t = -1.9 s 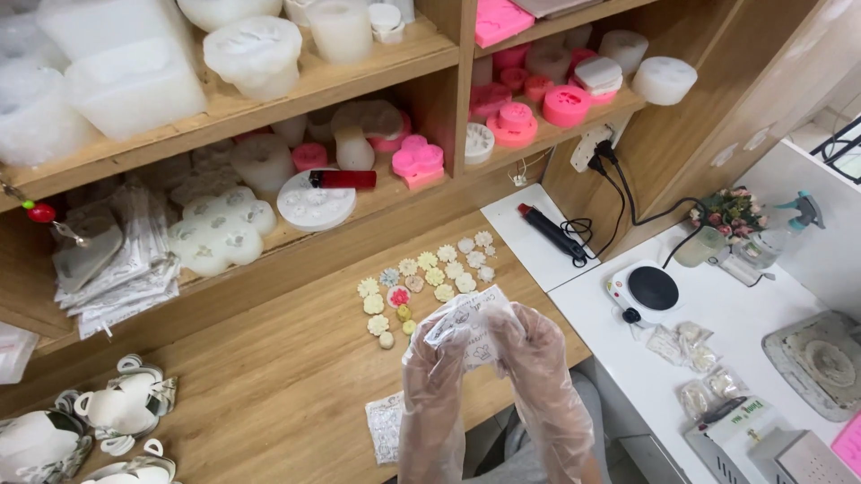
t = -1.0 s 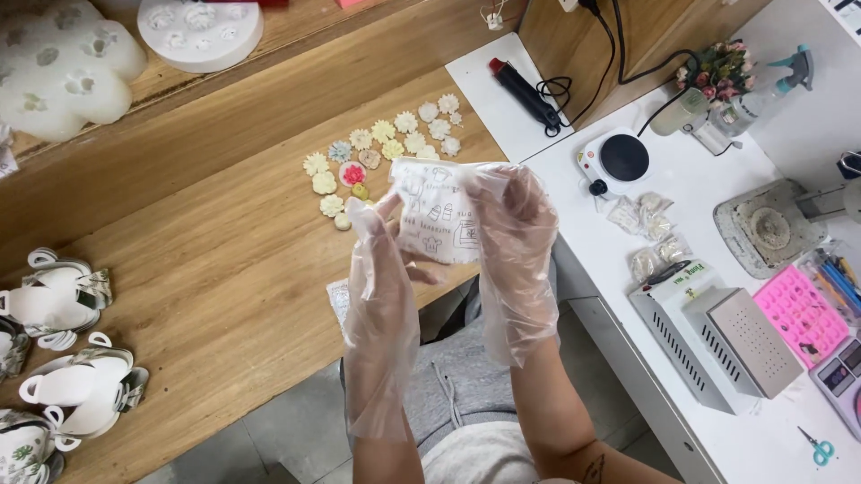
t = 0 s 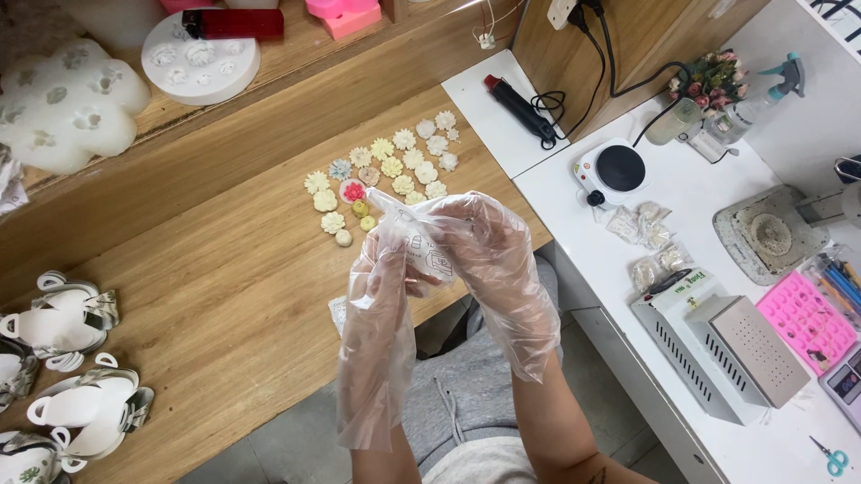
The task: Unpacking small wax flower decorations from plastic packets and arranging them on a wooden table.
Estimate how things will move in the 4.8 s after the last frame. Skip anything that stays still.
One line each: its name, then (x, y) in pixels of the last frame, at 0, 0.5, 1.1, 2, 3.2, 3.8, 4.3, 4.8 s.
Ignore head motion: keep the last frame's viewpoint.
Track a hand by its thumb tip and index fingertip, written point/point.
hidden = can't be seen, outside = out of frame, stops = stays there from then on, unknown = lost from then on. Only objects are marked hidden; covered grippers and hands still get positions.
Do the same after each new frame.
printed plastic packet: (425, 242) (408, 236) (411, 232) (415, 241) (434, 218) (445, 217) (444, 294) (416, 251)
left hand: (396, 238)/(413, 228) (342, 242)/(368, 208) (395, 258)/(350, 208) (361, 238)/(352, 228) (421, 242)/(408, 208) (433, 240)/(421, 209) (423, 299)/(427, 264) (398, 253)/(382, 220)
right hand: (434, 227)/(433, 220) (425, 243)/(426, 206) (477, 201)/(478, 183) (471, 212)/(470, 196) (442, 226)/(465, 194) (454, 210)/(472, 225) (516, 231)/(508, 206) (468, 247)/(473, 229)

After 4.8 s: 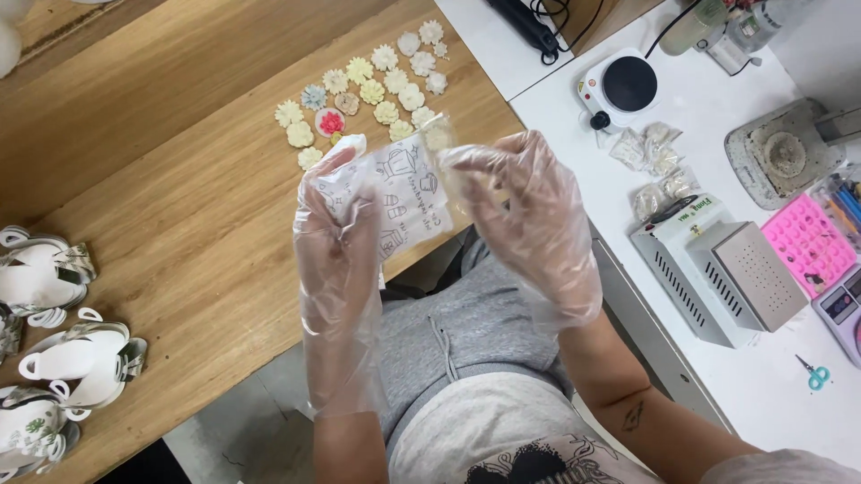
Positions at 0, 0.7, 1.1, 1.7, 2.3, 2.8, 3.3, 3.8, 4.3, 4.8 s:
printed plastic packet: (401, 195) (399, 205) (412, 216) (408, 229) (347, 221) (435, 205) (379, 252) (354, 268) (359, 263) (360, 259)
white wax flower: hidden hidden hidden hidden (439, 184) (412, 209) (458, 174) (478, 174) stops
left hand: (379, 198)/(358, 158) (367, 191)/(357, 162) (379, 195)/(372, 164) (383, 199)/(376, 171) (311, 195)/(313, 190) (416, 199)/(405, 191) (350, 233)/(347, 231) (322, 243)/(325, 252) (329, 238)/(328, 243) (330, 231)/(333, 243)
right hand: (462, 188)/(468, 166) (476, 200)/(471, 185) (454, 224)/(442, 200) (425, 245)/(400, 218) (442, 215)/(445, 185) (418, 247)/(433, 217) (452, 208)/(476, 151) (472, 191)/(484, 160) stops

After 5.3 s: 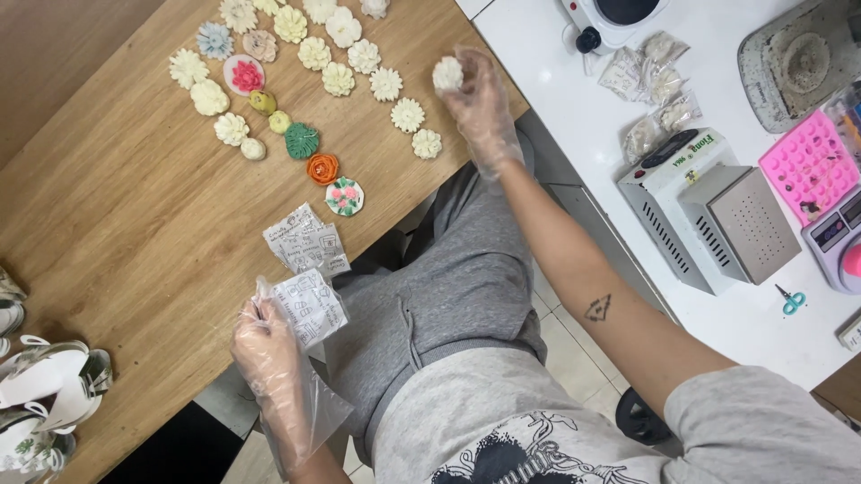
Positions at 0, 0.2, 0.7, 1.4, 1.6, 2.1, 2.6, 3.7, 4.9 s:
printed plastic packet: (308, 308) (307, 312) (305, 314) (306, 316) (307, 318) (308, 318) (298, 294) (355, 324) (392, 351)
white wax flower: (448, 75) (420, 36) (401, 37) (404, 33) (426, 6) outside outside stops
left hand: (267, 297)/(268, 297) (263, 302)/(264, 299) (262, 300)/(266, 302) (265, 306)/(270, 309) (268, 312)/(269, 310) (269, 312)/(266, 312) (252, 295)/(257, 290) (292, 332)/(279, 285) (359, 335)/(367, 327)
right hand: (437, 98)/(453, 52) (413, 53)/(429, 9) (399, 55)/(407, 10) (395, 52)/(400, 5) (418, 4)/outside outside (418, 117)/(424, 85) (367, 284)/(358, 261) (402, 338)/(363, 301)

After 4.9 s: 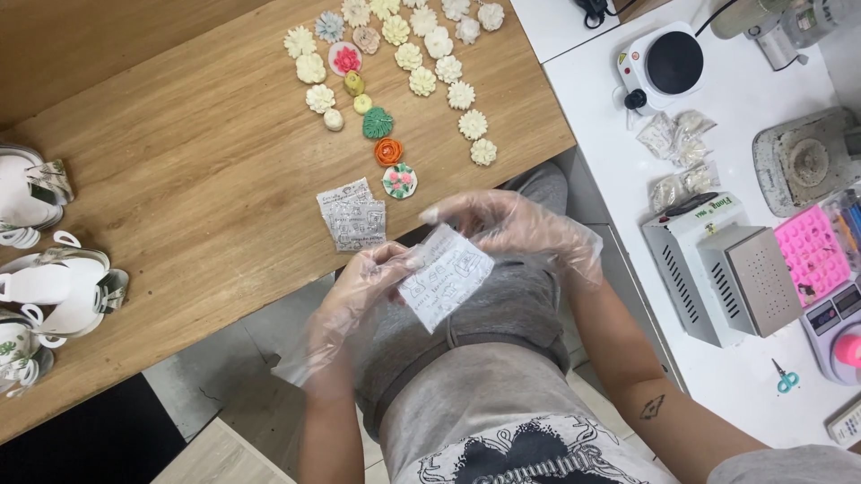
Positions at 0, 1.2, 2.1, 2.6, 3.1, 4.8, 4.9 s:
printed plastic packet: (445, 277) (371, 231) (364, 231) (360, 218) (367, 220) hidden hidden
left hand: (412, 262)/(417, 263) (352, 234)/(319, 223) (361, 256)/(359, 251) (351, 236)/(346, 230) (342, 203)/(316, 184) unknown
right hand: (468, 251)/(438, 212) (372, 236)/(376, 240) (378, 234)/(402, 213) (382, 225)/(393, 221) (385, 232)/(404, 220) (679, 198)/(695, 187) (689, 196)/(705, 189)

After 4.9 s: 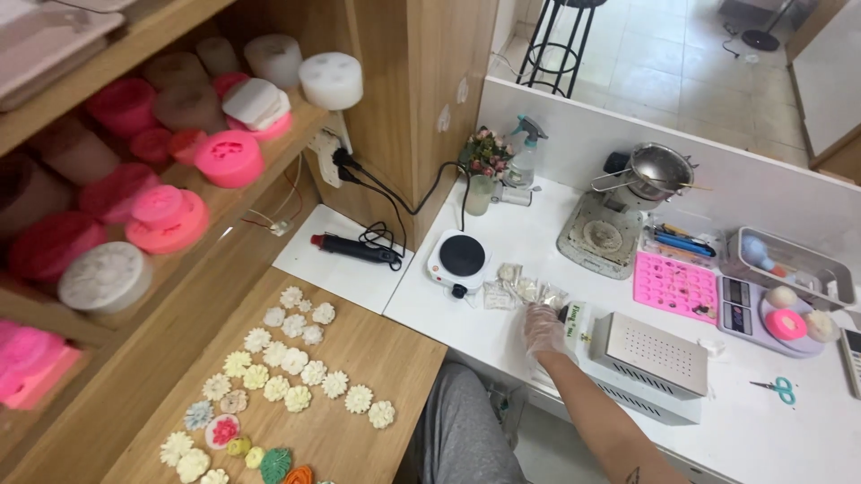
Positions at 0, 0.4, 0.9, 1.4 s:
printed plastic packet: hidden (487, 318) outside outside
right hand: (536, 312)/(540, 300) (482, 329)/(485, 306) (323, 456)/(316, 433) outside

